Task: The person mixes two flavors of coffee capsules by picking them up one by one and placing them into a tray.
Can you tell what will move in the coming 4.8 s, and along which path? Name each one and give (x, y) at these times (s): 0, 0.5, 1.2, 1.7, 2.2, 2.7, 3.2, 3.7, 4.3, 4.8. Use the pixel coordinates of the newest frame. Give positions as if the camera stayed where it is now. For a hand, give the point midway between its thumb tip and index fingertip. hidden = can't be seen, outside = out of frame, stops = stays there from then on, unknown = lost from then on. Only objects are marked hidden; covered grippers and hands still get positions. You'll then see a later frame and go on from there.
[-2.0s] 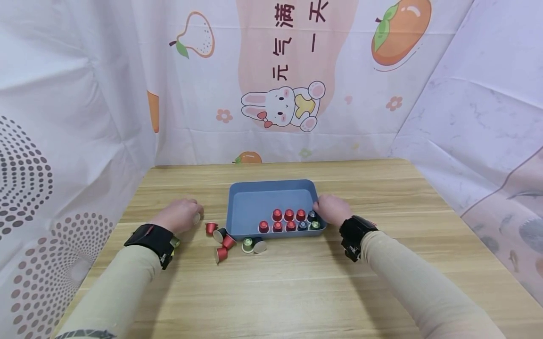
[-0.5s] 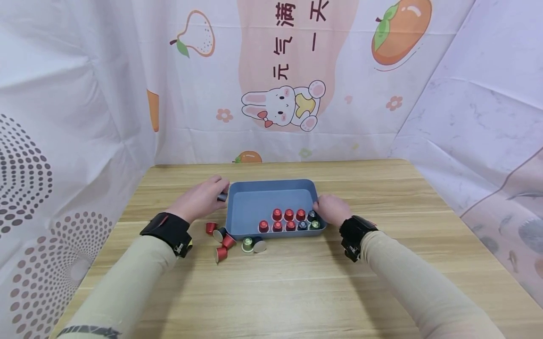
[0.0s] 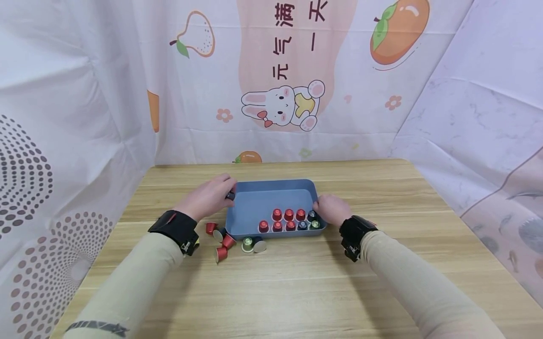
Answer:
dark blue coffee capsule: (231, 196) (243, 197) (257, 203) (263, 210) (265, 215) stops
left hand: (239, 201) (251, 204) (266, 206) (269, 213) (271, 214) (271, 216) (272, 217) (271, 213) (260, 204) (242, 200)

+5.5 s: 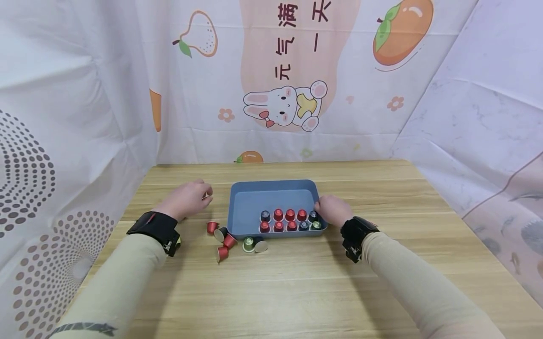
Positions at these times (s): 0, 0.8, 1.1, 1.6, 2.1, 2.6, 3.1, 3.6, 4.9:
green coffee capsule: (180, 217) (180, 217) hidden hidden hidden hidden hidden (213, 196) (246, 212)
left hand: (214, 199) (187, 209) (185, 214) (187, 219) (189, 218) (195, 208) (210, 192) (220, 200) (254, 217)

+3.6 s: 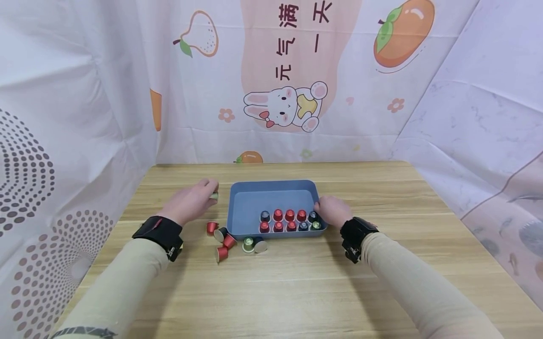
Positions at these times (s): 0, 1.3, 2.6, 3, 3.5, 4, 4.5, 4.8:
green coffee capsule: (213, 196) (246, 212) (252, 227) stops
left hand: (220, 200) (254, 217) (258, 230) (258, 231) (258, 229) (255, 223) (240, 217) (229, 215)

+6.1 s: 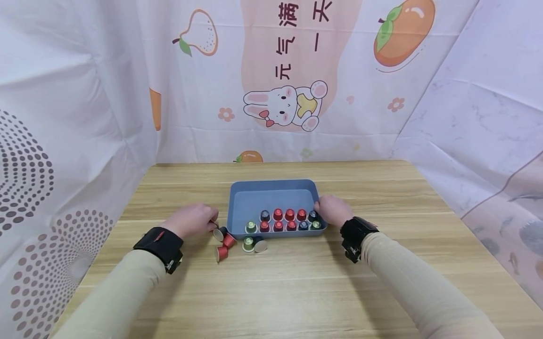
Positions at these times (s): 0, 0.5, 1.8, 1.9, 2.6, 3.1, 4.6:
red coffee capsule: hidden hidden (226, 203) (229, 203) (244, 205) (252, 212) (253, 217)
left hand: (216, 227) (216, 226) (230, 208) (233, 208) (249, 209) (256, 214) (257, 216)

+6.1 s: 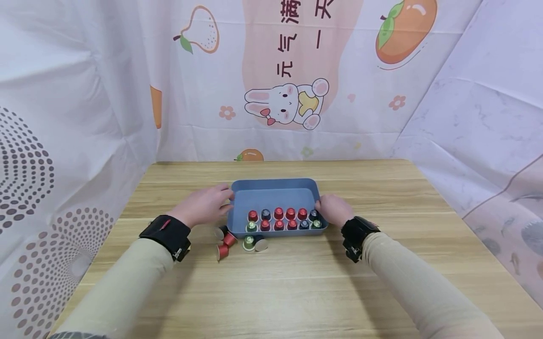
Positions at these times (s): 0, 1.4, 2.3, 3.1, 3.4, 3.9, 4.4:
red coffee capsule: (164, 229) (164, 229) hidden (168, 225) (174, 217) (187, 207) (210, 201)
left hand: (236, 207) (184, 215) (171, 228) (167, 230) (174, 224) (193, 212) (217, 205)

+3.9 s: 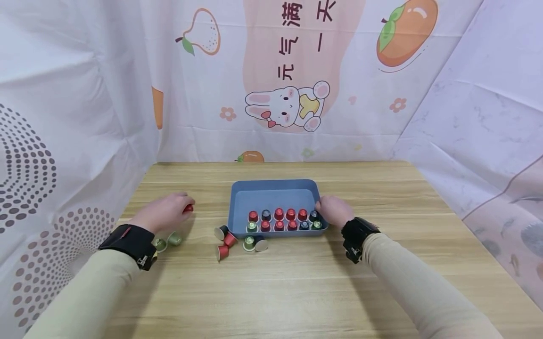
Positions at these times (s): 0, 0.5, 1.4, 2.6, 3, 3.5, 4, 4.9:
red coffee capsule: (188, 208) (211, 203) (233, 209) (238, 220) (238, 223) stops
left hand: (194, 213) (218, 206) (242, 212) (245, 224) (244, 227) (246, 229) (243, 224) (207, 225)

